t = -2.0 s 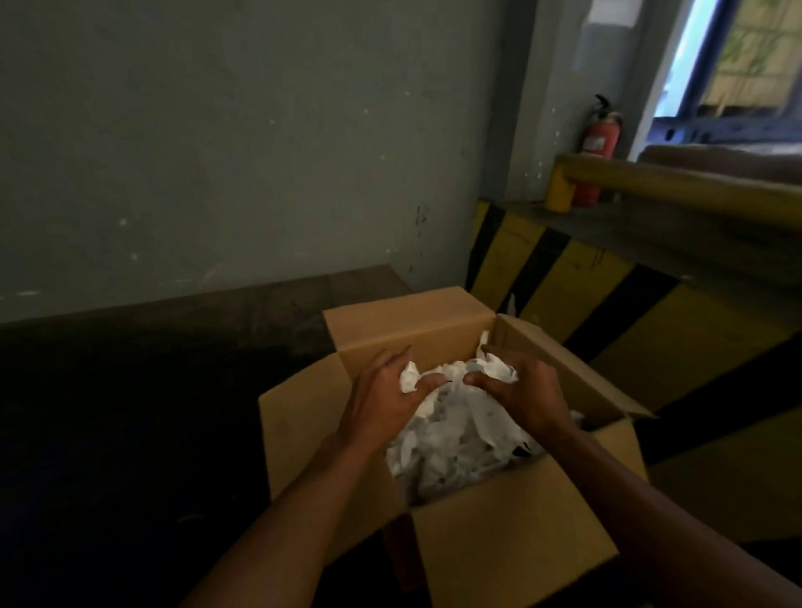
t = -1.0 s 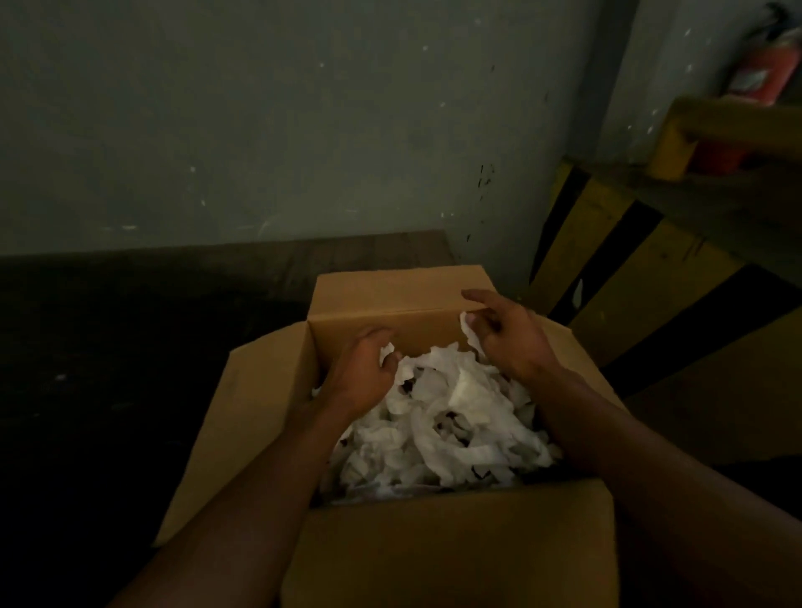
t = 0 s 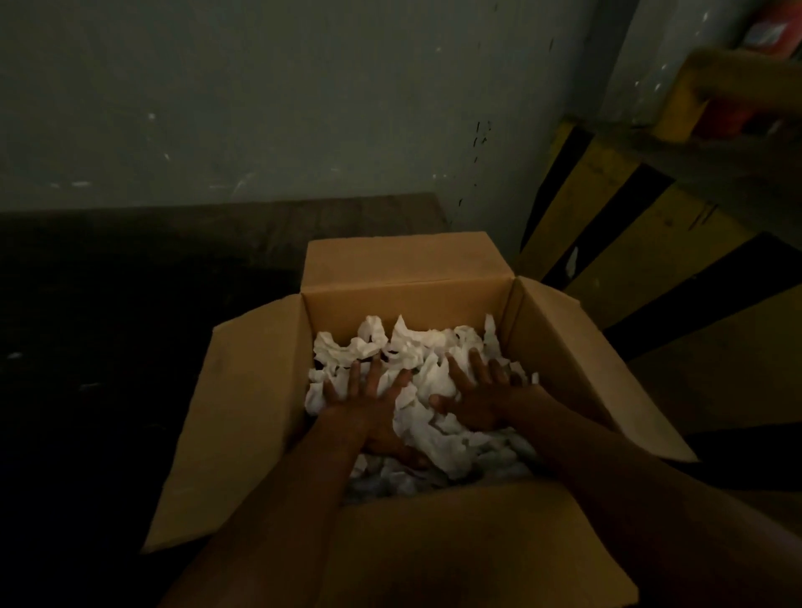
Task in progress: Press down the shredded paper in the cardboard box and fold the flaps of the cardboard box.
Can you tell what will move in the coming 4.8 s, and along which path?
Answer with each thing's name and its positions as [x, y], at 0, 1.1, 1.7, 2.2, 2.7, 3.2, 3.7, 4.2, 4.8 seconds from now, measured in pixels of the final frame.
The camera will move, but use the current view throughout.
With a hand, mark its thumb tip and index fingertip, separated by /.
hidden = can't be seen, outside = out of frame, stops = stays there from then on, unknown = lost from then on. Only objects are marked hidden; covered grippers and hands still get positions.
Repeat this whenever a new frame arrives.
white shredded paper: [426, 401] [421, 397] [422, 393] [422, 415] [422, 424] [410, 432] [412, 409] [442, 400] [430, 393]
left hand: [423, 463]/[405, 365] [375, 466]/[371, 391] [432, 428]/[392, 349] [395, 358]/[365, 319] [390, 359]/[359, 322] [382, 370]/[359, 344] [388, 367]/[366, 339] [429, 388]/[405, 343] [566, 480]/[526, 414]
right hand: [431, 399]/[449, 356] [456, 456]/[474, 380] [438, 449]/[451, 353] [414, 368]/[440, 317] [417, 371]/[436, 328] [410, 359]/[412, 335] [427, 352]/[444, 324] [502, 348]/[505, 322] [659, 436]/[655, 447]

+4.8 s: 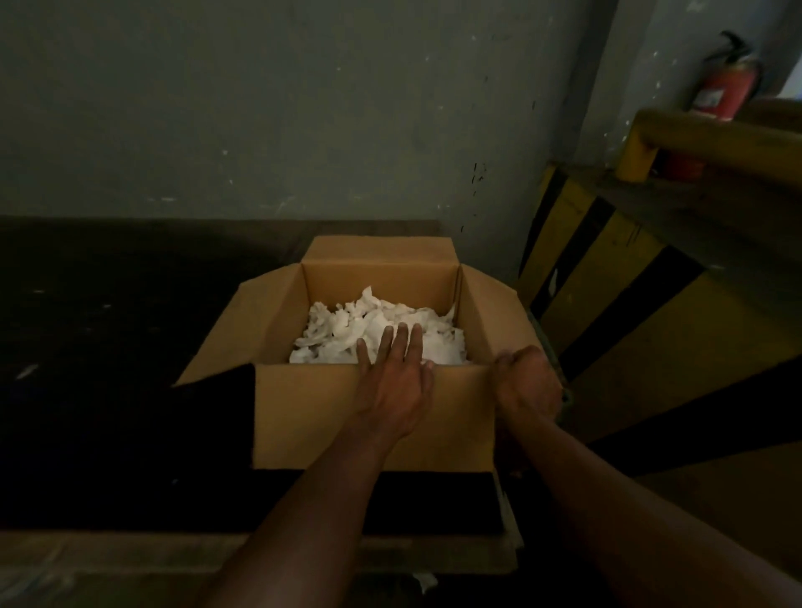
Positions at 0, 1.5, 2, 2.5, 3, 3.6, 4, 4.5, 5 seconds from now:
brown cardboard box: [378, 357] [372, 353] [376, 353] [387, 351] [392, 347] [392, 351] [394, 363] [388, 363] [375, 364]
left hand: [429, 357]/[415, 322] [214, 372]/[177, 389] [308, 358]/[311, 369] [334, 296]/[332, 289] [330, 261]/[293, 241] [292, 249]/[298, 245] [299, 272]/[302, 265] [339, 317]/[331, 295] [297, 417]/[253, 374]
right hand: [510, 350]/[514, 364] [375, 395]/[386, 345] [382, 377]/[382, 356] [414, 298]/[419, 297] [436, 259]/[461, 245] [465, 249]/[457, 250] [450, 275]/[450, 275] [405, 320]/[423, 306] [409, 422]/[439, 384]

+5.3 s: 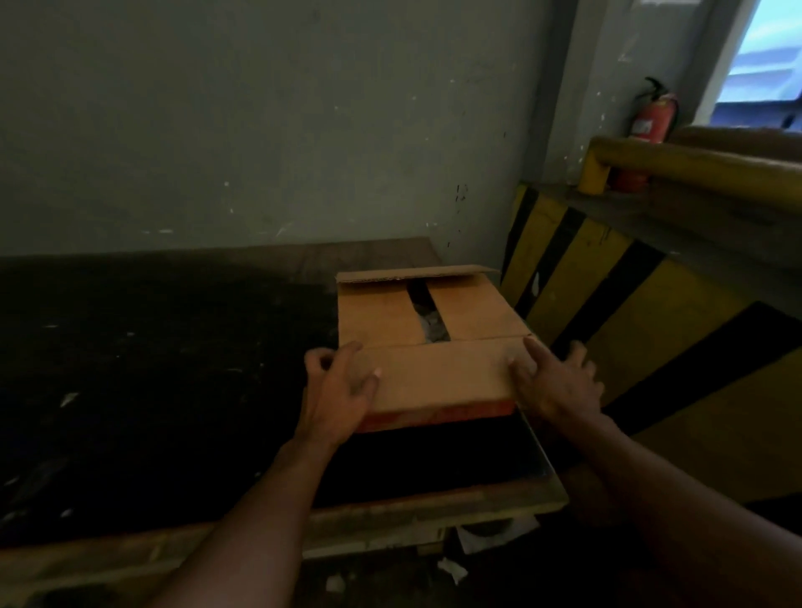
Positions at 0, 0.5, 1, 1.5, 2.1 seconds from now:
brown cardboard box: [434, 349] [429, 342] [428, 322] [428, 332] [430, 332]
left hand: [378, 368]/[361, 341] [373, 285]/[350, 256] [376, 262]/[353, 236] [380, 290]/[372, 277] [390, 310]/[378, 293]
right hand: [512, 354]/[529, 337] [499, 279]/[510, 247] [455, 258]/[470, 231] [438, 287]/[450, 274] [440, 308]/[454, 292]

